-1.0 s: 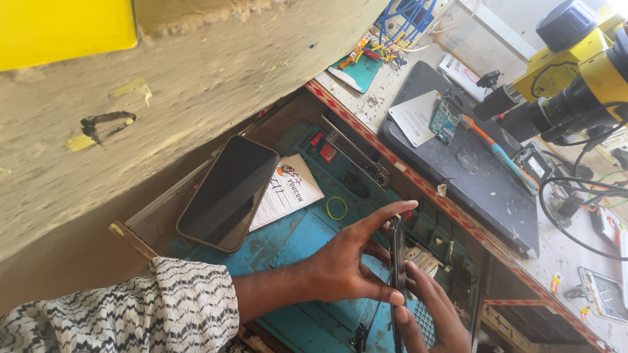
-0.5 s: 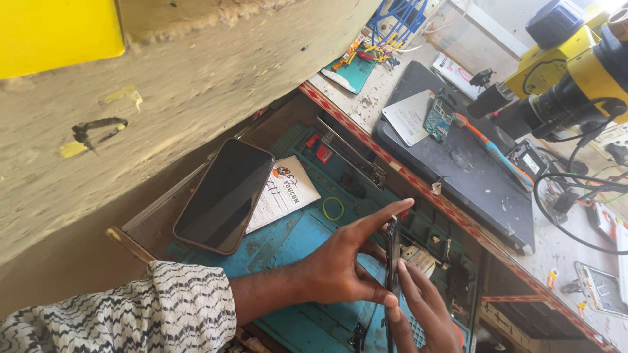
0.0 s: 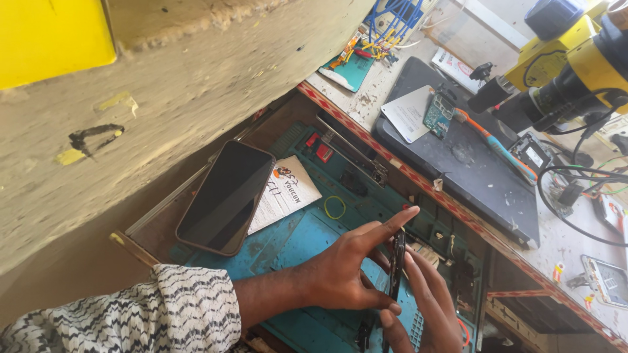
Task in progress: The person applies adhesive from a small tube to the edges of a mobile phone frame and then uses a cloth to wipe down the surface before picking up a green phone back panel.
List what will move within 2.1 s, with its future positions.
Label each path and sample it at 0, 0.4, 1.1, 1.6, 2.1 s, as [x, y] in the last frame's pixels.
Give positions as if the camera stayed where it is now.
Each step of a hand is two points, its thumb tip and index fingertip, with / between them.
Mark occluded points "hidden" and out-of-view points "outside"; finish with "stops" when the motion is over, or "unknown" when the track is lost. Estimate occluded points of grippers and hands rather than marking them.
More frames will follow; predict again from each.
black phone frame: [394, 291] [392, 290] [393, 291] [390, 294] [395, 271]
left hand: [403, 313]/[413, 203] [400, 314]/[412, 202] [400, 314]/[413, 203] [396, 316]/[411, 203] [396, 279]/[396, 185]
right hand: [385, 307]/[408, 257] [378, 305]/[408, 252] [401, 305]/[410, 243] [394, 303]/[403, 247] [481, 300]/[518, 289]

